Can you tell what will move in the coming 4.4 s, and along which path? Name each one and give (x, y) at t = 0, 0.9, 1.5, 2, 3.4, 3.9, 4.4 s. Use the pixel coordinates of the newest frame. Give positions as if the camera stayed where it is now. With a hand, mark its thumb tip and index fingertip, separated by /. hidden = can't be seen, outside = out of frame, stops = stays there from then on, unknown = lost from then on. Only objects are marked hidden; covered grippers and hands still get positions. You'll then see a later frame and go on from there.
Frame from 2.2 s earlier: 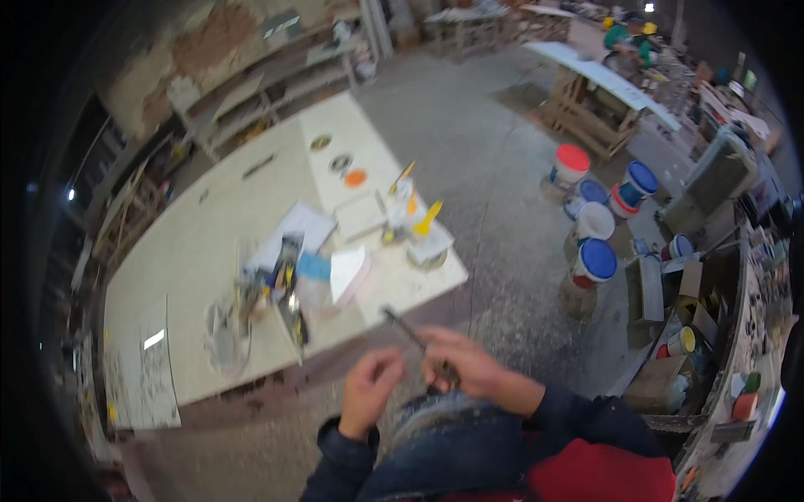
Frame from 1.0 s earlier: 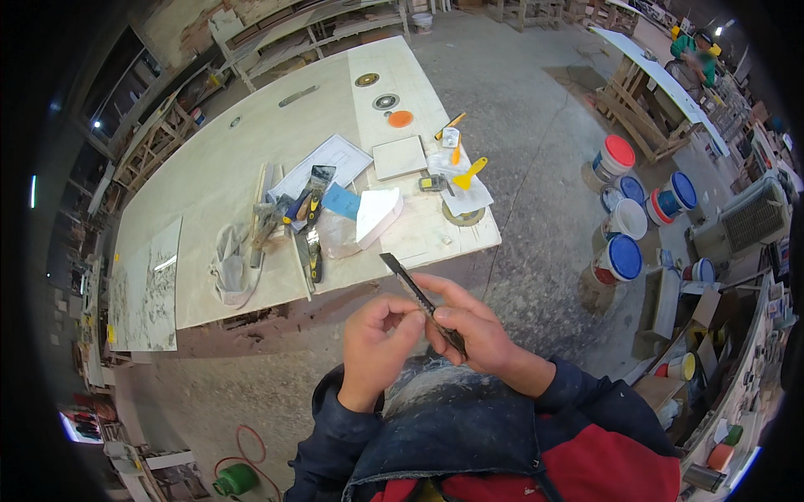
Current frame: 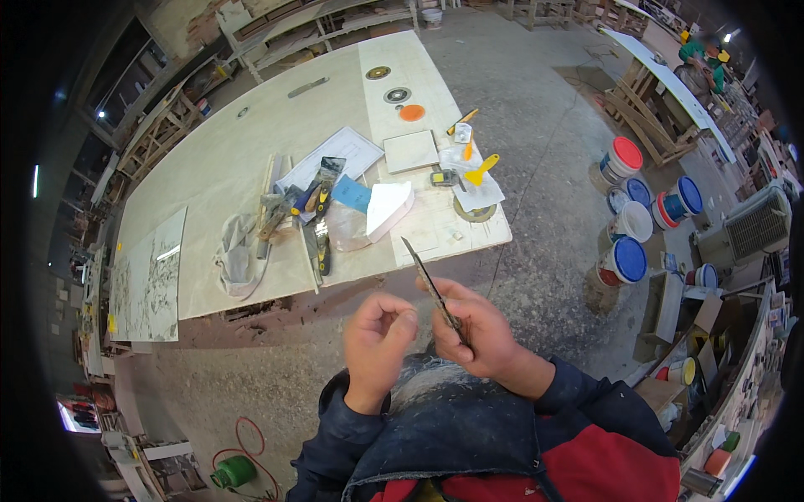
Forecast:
metal utility knife: (441, 301) (438, 304) (448, 302) (475, 289) (491, 296) (481, 295) (498, 275)
left hand: (410, 316)/(408, 316) (432, 317)/(426, 311) (414, 309)/(413, 313) (397, 323)/(395, 331) (401, 342)/(398, 349) (398, 344)/(395, 353) (371, 331)/(373, 337)
right hand: (450, 300)/(420, 282) (448, 314)/(433, 278) (461, 305)/(426, 283) (484, 287)/(463, 291) (496, 304)/(481, 299) (487, 302)/(472, 304) (511, 287)/(489, 292)

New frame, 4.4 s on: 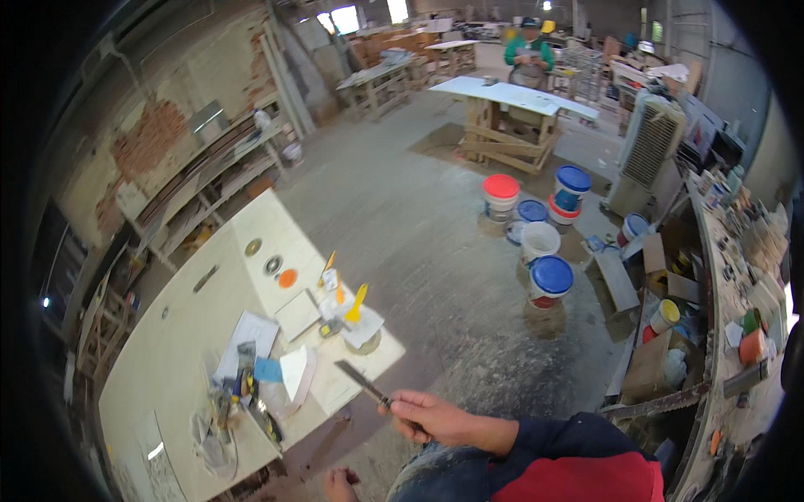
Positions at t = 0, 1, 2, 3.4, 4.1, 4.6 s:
metal utility knife: (382, 398) (343, 440) (324, 469) (316, 491) outside outside
left hand: (340, 470)/(345, 474) (296, 467)/(299, 459) (299, 480)/(299, 470) outside outside outside
right hand: (395, 403)/(384, 413) (362, 453)/(346, 449) (336, 478)/(321, 472) outside/(316, 494) outside outside

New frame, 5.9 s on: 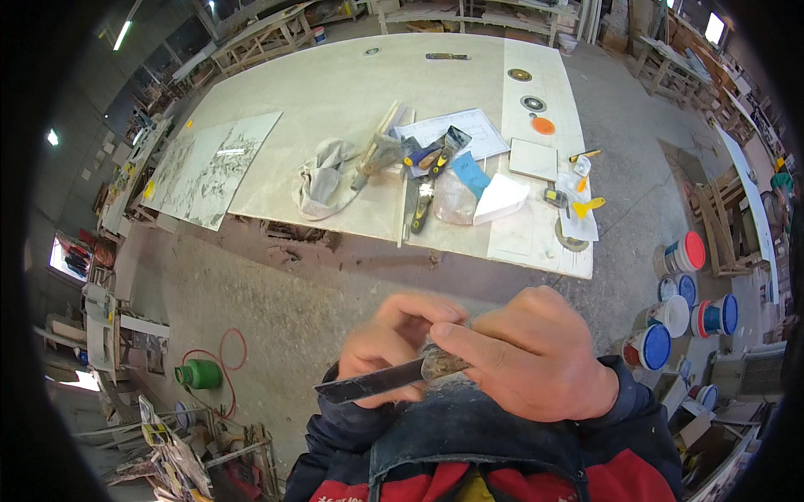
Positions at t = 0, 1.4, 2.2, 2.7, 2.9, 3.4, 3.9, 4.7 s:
metal utility knife: (430, 365) (408, 339) (222, 410) (213, 420) (197, 414) outside outside hidden
left hand: (431, 382)/(415, 388) (357, 350)/(366, 339) (221, 418)/(222, 400) (220, 420)/(219, 409) (202, 410)/(201, 401) outside outside outside
right hand: (481, 359)/(448, 330) (423, 355)/(430, 359) (262, 399)/(276, 410) (231, 399)/(241, 402) (213, 394)/(220, 399) (208, 429)/(215, 436) (209, 484)/(216, 486) (178, 493)/(183, 495)

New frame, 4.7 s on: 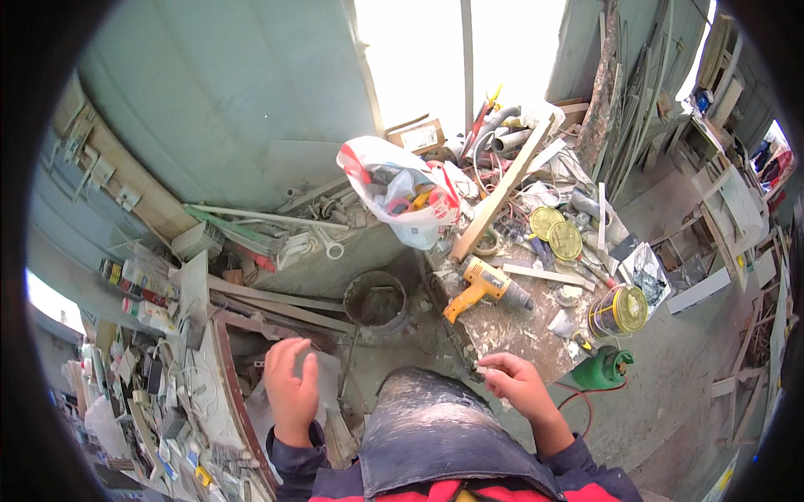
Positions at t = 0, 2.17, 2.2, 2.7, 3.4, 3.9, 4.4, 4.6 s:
teal plastic blade case: hidden (396, 323) (390, 331) (300, 442) outside hidden hidden hidden
teal case cap with yellow label: hidden (367, 308) (360, 318) (289, 439) outside hidden hidden hidden
left hand: (311, 360)/(306, 346) (380, 315)/(385, 306) (374, 328)/(380, 319) (287, 443)/(294, 428) outside outside outside outside
right hand: (488, 373)/(480, 365) (406, 333)/(400, 331) (396, 341)/(391, 341) (300, 448)/(302, 448) outside outside outside outside

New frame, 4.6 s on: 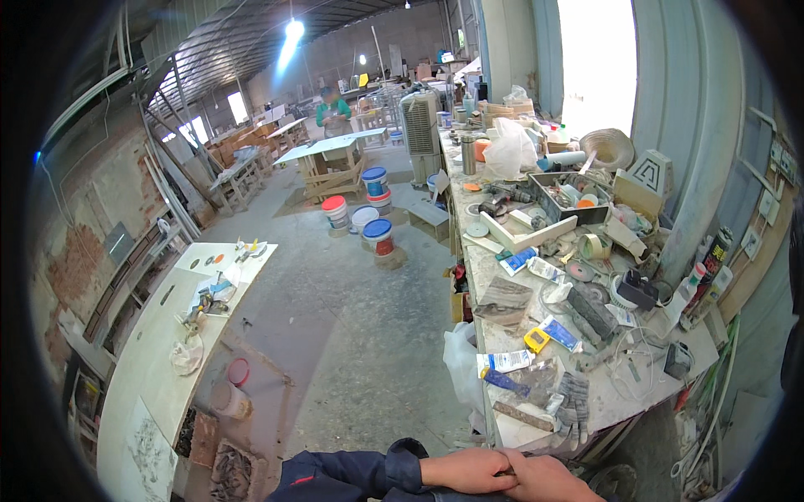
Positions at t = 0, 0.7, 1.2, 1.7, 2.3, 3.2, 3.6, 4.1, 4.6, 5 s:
teal plastic blade case: hidden hidden hidden hidden (482, 455) (534, 433) stops
left hand: (512, 483)/(503, 479) (501, 478)/(499, 473) (497, 477)/(493, 472) (499, 476)/(495, 472) (492, 472)/(495, 451) (518, 414)/(522, 412) (517, 401)/(516, 397) (514, 393)/(509, 396) (512, 401)/(513, 393) (513, 389)/(513, 391)
right hand: (507, 479)/(505, 455) (495, 476)/(496, 453) (493, 477)/(498, 449) (499, 482)/(499, 454) (497, 468)/(510, 444) (525, 435)/(523, 437) (526, 431)/(521, 437) (524, 431)/(519, 435) (524, 430)/(524, 437) (526, 429)/(524, 427)

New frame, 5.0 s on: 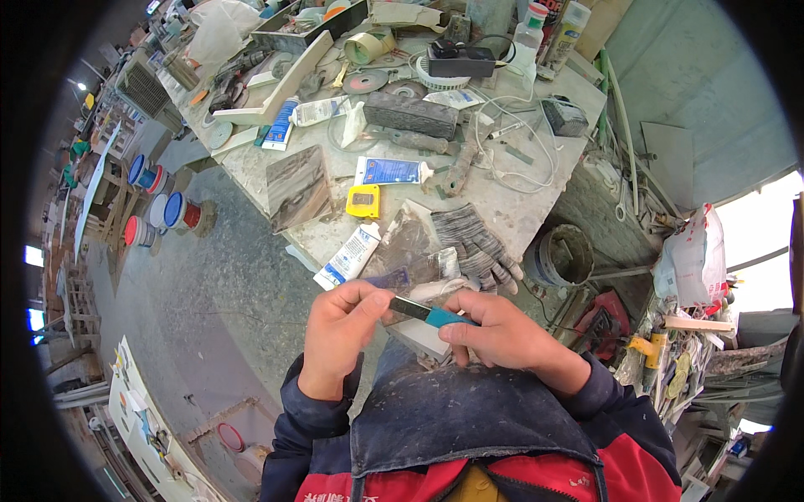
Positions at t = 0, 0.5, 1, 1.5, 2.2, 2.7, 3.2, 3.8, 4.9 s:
teal plastic blade case: (454, 321) (454, 311) (453, 325) (466, 327) (418, 308) (416, 332) (413, 337) (414, 332) (415, 342)
teal case cap with yellow label: hidden hidden hidden (330, 305) (377, 312) (381, 331) (385, 327) (356, 326) hidden
dark spare knife blade: (408, 307) (413, 294) (394, 311) (339, 239) (409, 280) (403, 279) (400, 272) (350, 264) (406, 284)
left hand: (385, 301)/(388, 300) (398, 308)/(387, 288) (358, 313)/(357, 307) (303, 262)/(312, 274) (352, 268)/(362, 277) (356, 279)/(367, 280) (349, 269)/(364, 276) (303, 274)/(312, 274) (376, 295)/(369, 287)
right hand: (444, 332)/(440, 323) (446, 324)/(446, 309) (443, 339)/(440, 313) (452, 343)/(443, 324) (391, 342)/(393, 304) (397, 344)/(384, 310) (390, 346)/(373, 307) (407, 347)/(399, 323) (405, 358)/(403, 329)

